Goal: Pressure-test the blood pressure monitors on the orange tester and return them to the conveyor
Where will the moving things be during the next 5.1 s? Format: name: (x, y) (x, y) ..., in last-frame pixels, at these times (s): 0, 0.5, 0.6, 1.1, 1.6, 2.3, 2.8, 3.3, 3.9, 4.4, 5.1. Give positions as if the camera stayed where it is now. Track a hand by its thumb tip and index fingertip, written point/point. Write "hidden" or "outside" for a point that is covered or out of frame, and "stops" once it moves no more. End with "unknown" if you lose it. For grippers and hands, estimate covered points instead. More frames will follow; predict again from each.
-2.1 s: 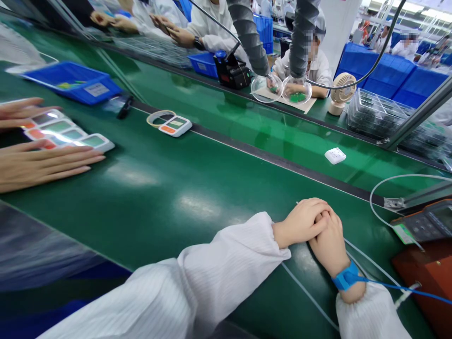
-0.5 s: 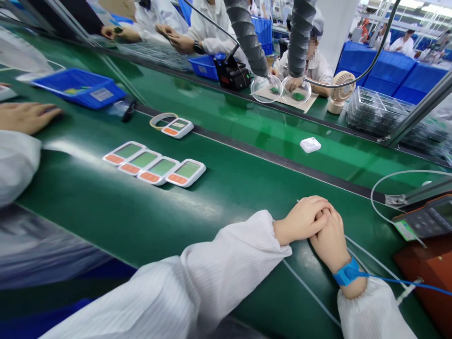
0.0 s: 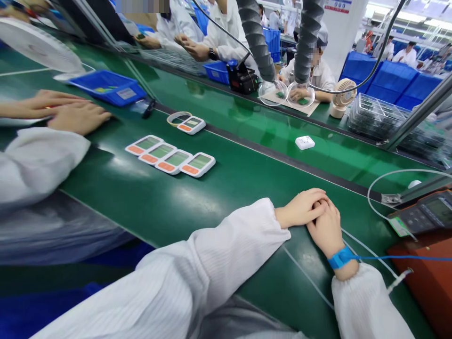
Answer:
white blood pressure monitor with orange buttons: (198, 165) (198, 165) (198, 165) (241, 168) (314, 194) (312, 196) (310, 195) (311, 196) stops
left hand: (325, 207)/(331, 203) (261, 173)/(257, 158) (238, 168)/(230, 152) (254, 173)/(247, 158) (319, 190)/(321, 187) (319, 190)/(322, 187) (316, 189)/(321, 184) (318, 192)/(322, 186) stops
right hand: (309, 212)/(309, 200) (312, 206)/(307, 202) (310, 206)/(305, 207) (303, 210)/(302, 214) (319, 203)/(314, 199) (319, 202)/(320, 204) stops

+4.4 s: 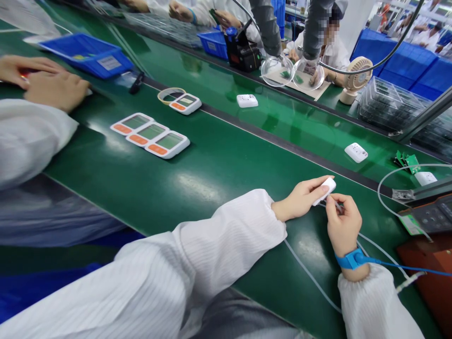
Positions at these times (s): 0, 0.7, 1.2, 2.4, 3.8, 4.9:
white blood pressure monitor with orange buttons: (324, 190) (323, 191) (323, 192) (322, 191) (322, 191) (335, 189)
thin translucent air tube: (376, 247) (377, 247) (377, 246) (377, 246) (377, 246) (376, 235)
left hand: (332, 188)/(334, 178) (330, 186)/(332, 177) (330, 187)/(332, 180) (329, 185)/(331, 179) (327, 189)/(330, 179) (333, 199)/(330, 172)
right hand: (330, 198)/(327, 201) (330, 198)/(328, 199) (330, 199)/(327, 201) (329, 198)/(328, 200) (330, 197)/(327, 201) (338, 191)/(330, 201)

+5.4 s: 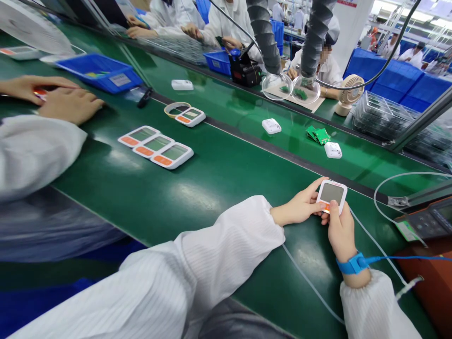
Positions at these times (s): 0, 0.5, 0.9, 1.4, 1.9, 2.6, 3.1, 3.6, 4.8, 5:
white blood pressure monitor with orange buttons: (331, 197) (331, 197) (331, 197) (331, 197) (331, 196) (332, 197) (340, 195) (362, 197) stops
white blood pressure monitor with orange buttons: (172, 155) (172, 155) (172, 155) (172, 155) (172, 155) (172, 155) (172, 155) (172, 155) (286, 181) (321, 196)
thin translucent air tube: (374, 240) (374, 241) (374, 241) (374, 241) (374, 242) (374, 242) (382, 254) (380, 238) stops
thin translucent air tube: hidden hidden hidden hidden hidden hidden (328, 212) (328, 212) (317, 210) (329, 202)
left hand: (331, 207)/(328, 180) (331, 208)/(327, 180) (331, 208)/(327, 180) (331, 208)/(328, 179) (332, 207)/(328, 179) (330, 207)/(328, 178) (320, 202)/(329, 187) (316, 205)/(319, 211) (293, 189)/(292, 169) (324, 187)/(326, 176)
right hand: (332, 199)/(327, 206) (331, 200)/(326, 205) (331, 200)/(327, 205) (331, 200)/(327, 205) (331, 200)/(327, 205) (332, 200)/(327, 205) (337, 199)/(342, 198) (338, 206)/(339, 198) (317, 209)/(312, 206) (328, 204)/(323, 199)

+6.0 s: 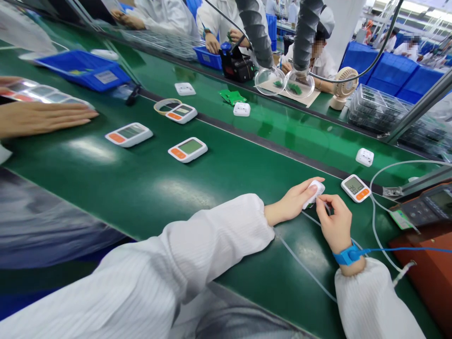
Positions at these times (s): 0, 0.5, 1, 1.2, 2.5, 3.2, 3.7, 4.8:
white blood pressure monitor with orange buttons: (314, 194) (314, 195) (314, 195) (315, 195) (314, 192) (324, 191) stops
left hand: (319, 186)/(324, 181) (319, 188)/(324, 181) (319, 188)/(324, 181) (319, 189)/(325, 181) (324, 196)/(314, 180) (323, 202)/(323, 179) (321, 202)/(317, 173) (322, 202)/(320, 175)
right hand: (319, 200)/(317, 202) (319, 200)/(317, 203) (320, 201)/(318, 205) (320, 201)/(318, 205) (312, 203)/(325, 184) (325, 196)/(332, 183) stops

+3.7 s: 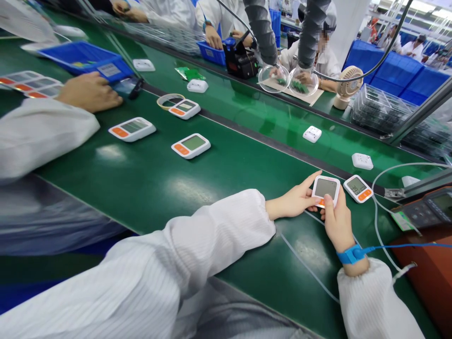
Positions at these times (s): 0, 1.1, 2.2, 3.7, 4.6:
white blood pressure monitor with orange buttons: (191, 145) (191, 145) (191, 145) (191, 145) (307, 199)
thin translucent air tube: (314, 217) (314, 217) (314, 217) (303, 205) (319, 203)
left hand: (324, 202)/(319, 173) (324, 202)/(322, 175) (325, 202)/(322, 174) (249, 141)/(236, 138) (309, 171)/(325, 198)
right hand: (326, 196)/(333, 184) (326, 196)/(332, 184) (327, 196)/(332, 183) (311, 205)/(307, 207) (328, 202)/(317, 191)

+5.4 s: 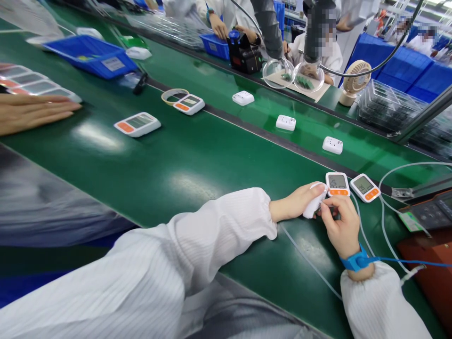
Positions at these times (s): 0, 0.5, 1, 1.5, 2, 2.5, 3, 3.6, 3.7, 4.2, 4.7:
white blood pressure monitor with orange buttons: (315, 201) (316, 202) (315, 200) (316, 201) (318, 198) (328, 191) (347, 192) (343, 190) stops
thin translucent air tube: (321, 211) (320, 213) (319, 211) (320, 212) (322, 205) (360, 224) (367, 223) (362, 219) stops
left hand: (327, 185)/(328, 196) (330, 189)/(327, 196) (325, 182)/(328, 194) (330, 188)/(327, 197) (326, 184)/(328, 184) (328, 188)/(320, 179) (331, 199)/(329, 189) (331, 200)/(329, 185) stops
right hand: (325, 204)/(323, 207) (323, 207)/(320, 210) (325, 206)/(324, 207) (323, 207)/(321, 210) (323, 203)/(320, 203) (306, 207)/(320, 182) (333, 197)/(341, 179) stops

